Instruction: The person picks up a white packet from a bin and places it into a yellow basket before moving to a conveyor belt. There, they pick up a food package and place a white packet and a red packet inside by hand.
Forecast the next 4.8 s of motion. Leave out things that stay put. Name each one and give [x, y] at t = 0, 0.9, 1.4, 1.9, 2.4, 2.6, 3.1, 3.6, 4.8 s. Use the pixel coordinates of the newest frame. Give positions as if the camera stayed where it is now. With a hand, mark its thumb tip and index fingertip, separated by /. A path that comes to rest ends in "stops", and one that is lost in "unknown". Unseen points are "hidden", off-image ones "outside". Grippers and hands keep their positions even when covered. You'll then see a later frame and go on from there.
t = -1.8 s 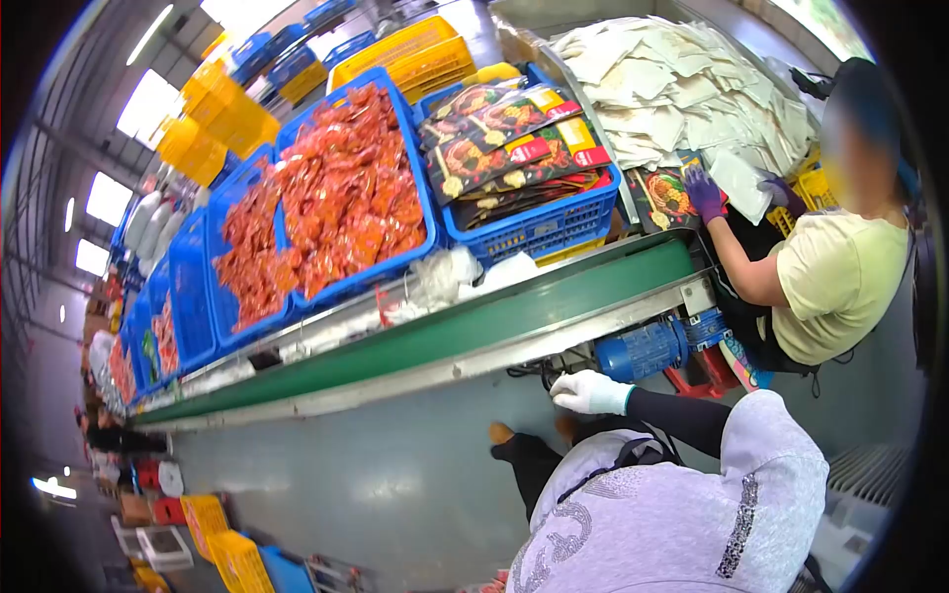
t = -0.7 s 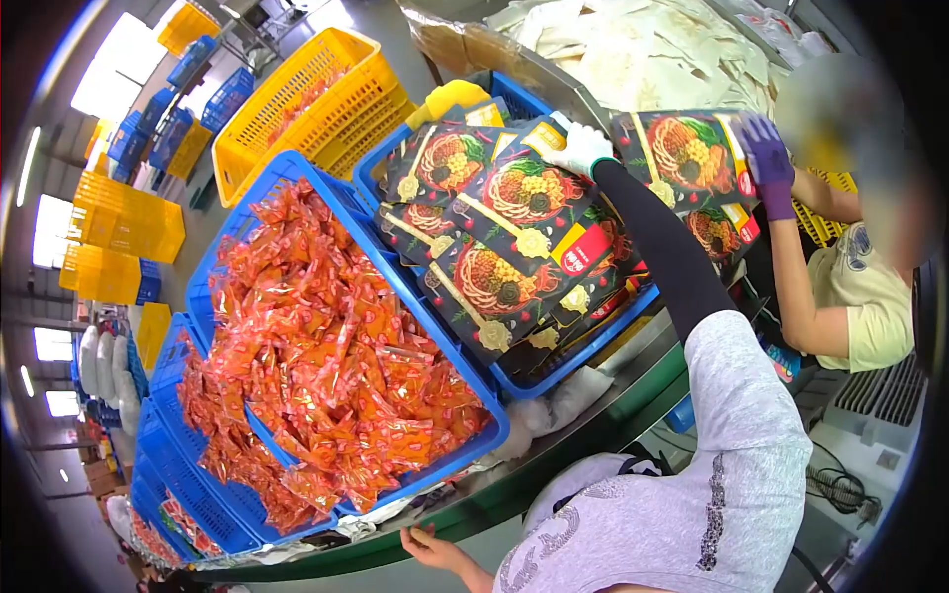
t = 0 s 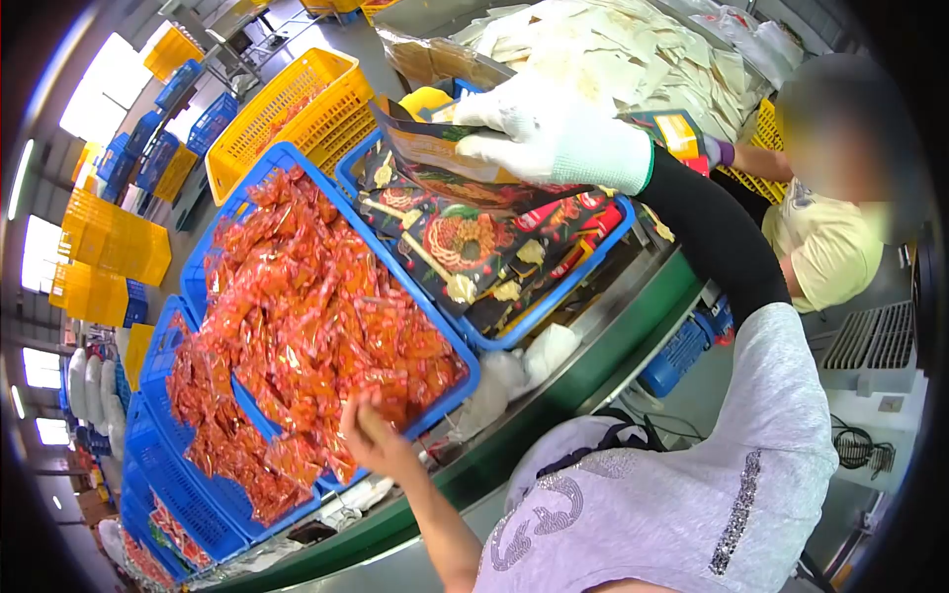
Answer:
black printed food pouch: [467, 163] [515, 481] [529, 469] [486, 492] [470, 451] [476, 450] [509, 497] [491, 452] [517, 434]
left hand: [363, 409]/[353, 395] [517, 489]/[522, 485] [491, 509]/[492, 513] [516, 522]/[521, 514] [531, 480]/[525, 477] [544, 477]/[538, 475] [488, 480]/[492, 472] [483, 457]/[477, 448] [502, 460]/[503, 447]
right hand: [468, 152]/[462, 132] [534, 498]/[546, 476] [538, 441]/[557, 421] [533, 503]/[523, 498] [550, 471]/[537, 461] [556, 464]/[547, 455] [535, 470]/[532, 461] outside outside

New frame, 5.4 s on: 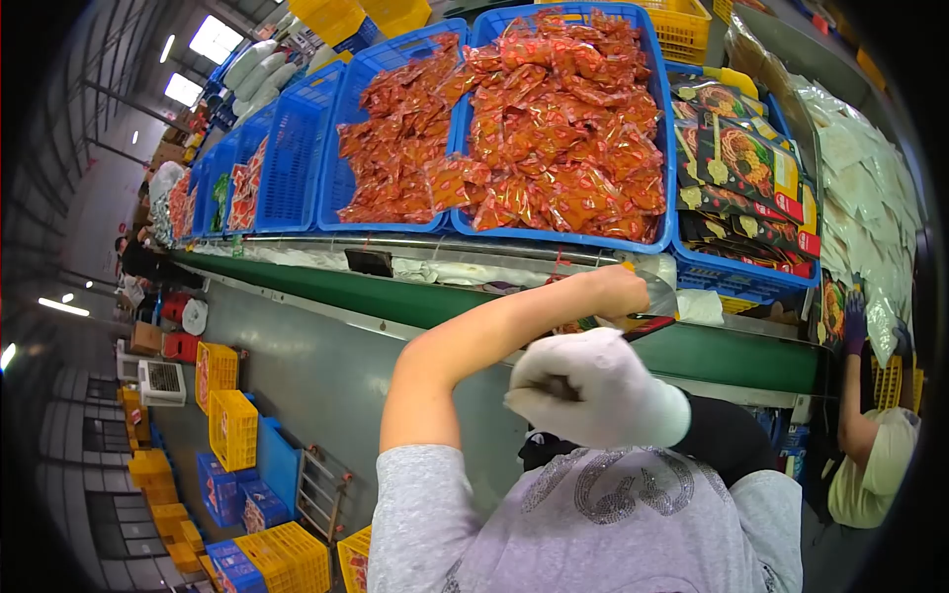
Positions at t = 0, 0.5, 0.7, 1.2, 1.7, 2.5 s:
black printed food pouch: [645, 304] [640, 330] [617, 321] [618, 289] [532, 299] [458, 281]
red sauce packet: hidden hidden hidden hidden [579, 206] [471, 228]
left hand: [618, 316]/[623, 310] [568, 318]/[570, 307] [552, 309]/[547, 299] [549, 316]/[548, 309] [505, 337]/[519, 330] [451, 317]/[465, 313]
right hand: [520, 395]/[526, 395] [725, 475]/[721, 479] [646, 562]/[647, 567] [723, 404]/[724, 402] [579, 203]/[591, 190] [487, 227]/[485, 213]

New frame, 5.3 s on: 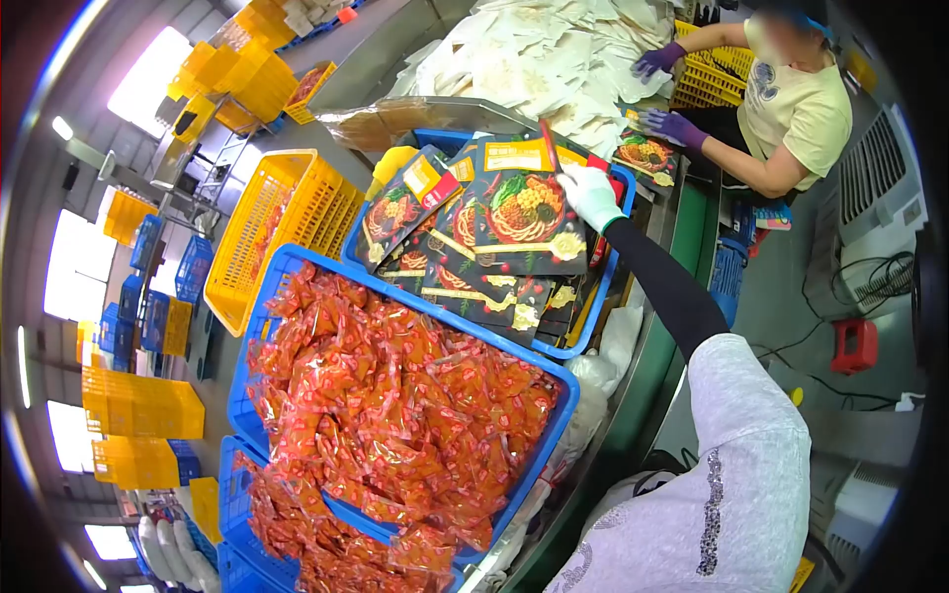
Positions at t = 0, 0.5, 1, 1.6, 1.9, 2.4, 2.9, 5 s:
black printed food pouch: hidden [546, 493] outside outside outside outside outside hidden
red sauce packet: hidden hidden hidden hidden hidden [424, 553] outside hidden

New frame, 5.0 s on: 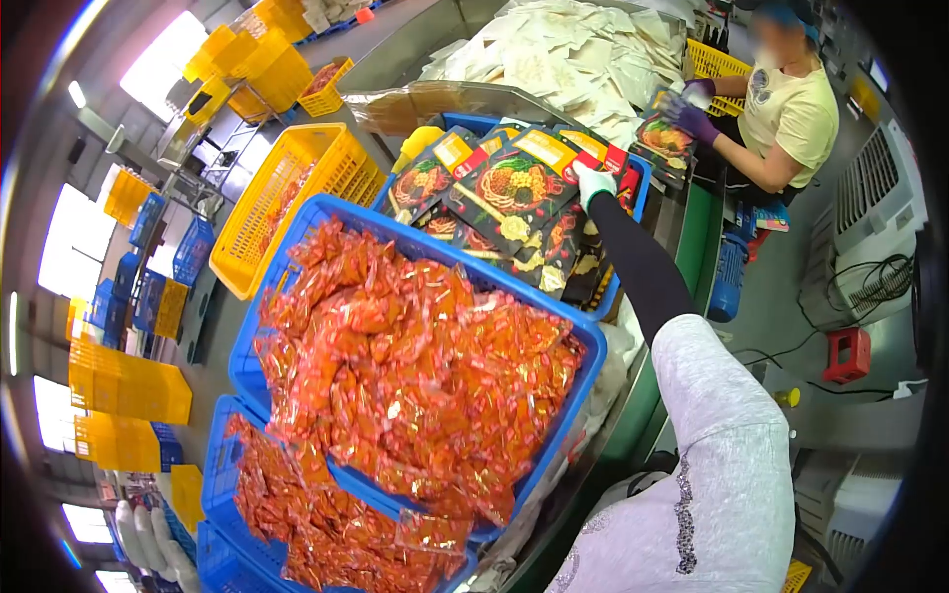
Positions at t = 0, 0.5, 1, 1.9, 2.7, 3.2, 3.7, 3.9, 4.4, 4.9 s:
black printed food pouch: hidden [531, 141] [652, 439] [602, 479] outside outside outside outside outside outside
black printed food pouch: hidden hidden hidden [601, 434] [601, 434] [601, 434] [546, 535] [541, 566] outside outside
red sauce packet: [433, 534] [433, 534] [433, 534] [433, 534] [433, 534] [433, 534] [433, 534] [433, 534] [413, 524] outside

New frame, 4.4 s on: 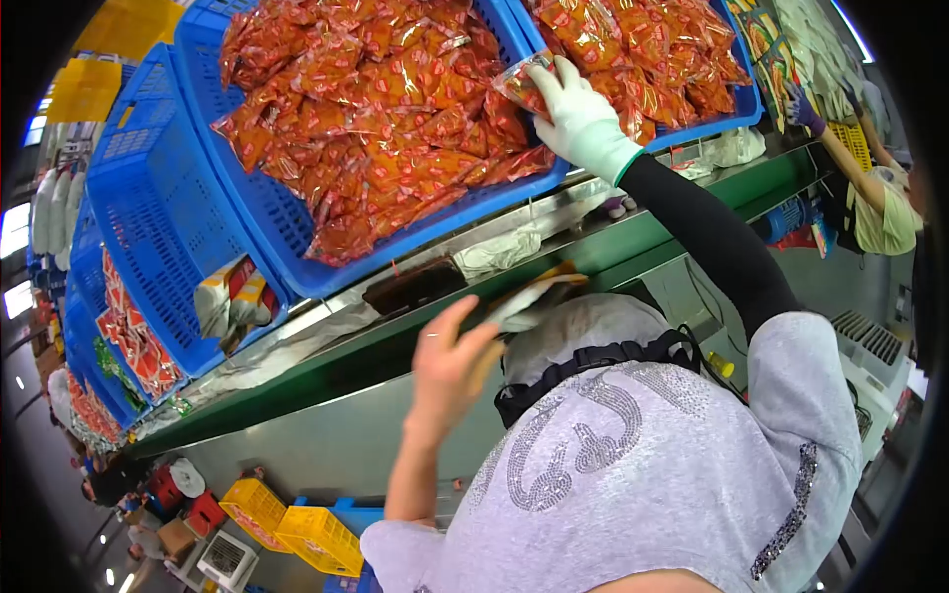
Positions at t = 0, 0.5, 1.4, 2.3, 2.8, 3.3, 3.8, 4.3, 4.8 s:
black printed food pouch: [531, 299] [477, 314] [386, 339] [237, 287] hidden hidden hidden hidden hidden
black printed food pouch: hidden hidden hidden hidden [756, 49] [766, 50] [851, 129] [785, 88] [779, 91]
red sauce packet: [526, 85] [448, 281] [404, 348] hidden hidden hidden hidden hidden hidden
left hand: [495, 349]/[492, 328] [477, 338]/[478, 335] [403, 385]/[407, 376] [239, 305]/[239, 301] [423, 209]/[396, 193] [634, 82]/[627, 61] [845, 128]/[849, 113] [794, 119]/[803, 117] [802, 145]/[805, 135]
right hand: [543, 109]/[534, 65] [472, 282]/[440, 274] [417, 347]/[398, 336] [669, 168]/[658, 159] [779, 54]/[782, 58] [794, 47]/[796, 52] [853, 138]/[852, 126] [773, 27]/[775, 24] [809, 48]/[798, 33]

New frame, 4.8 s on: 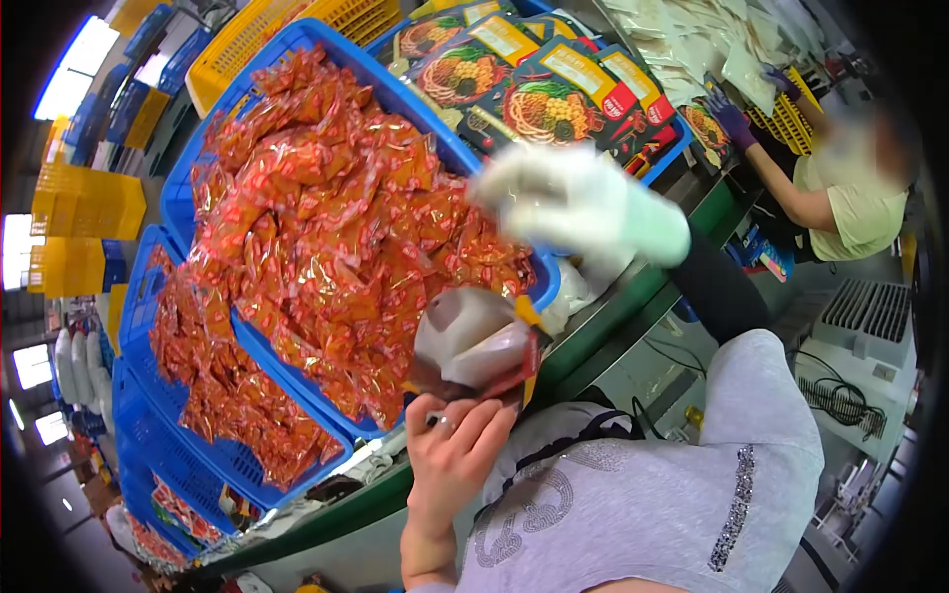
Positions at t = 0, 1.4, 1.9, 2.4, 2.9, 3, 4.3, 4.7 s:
black printed food pouch: [474, 348] [210, 479] [205, 486] [177, 478] [219, 495] [213, 503] [231, 555] hidden
black printed food pouch: hidden [350, 510] [334, 527] [336, 520] [312, 536] [312, 536] [322, 518] [191, 527]
black printed food pouch: hidden hidden [452, 483] [452, 483] [452, 483] [452, 483] [452, 483] [527, 383]
left hand: [501, 428]/[507, 414] [209, 485]/[205, 478] [212, 503]/[211, 500] [150, 496]/[150, 493] [225, 509]/[217, 502] [225, 511]/[216, 506] [333, 535]/[339, 533] [139, 541]/[135, 536]
right hand: [510, 232]/[495, 199] [374, 563]/[381, 550] [397, 505]/[386, 503] [400, 509]/[394, 507] [346, 489]/[352, 478] [340, 462]/[348, 449] [352, 513]/[335, 510] [545, 362]/[533, 341]

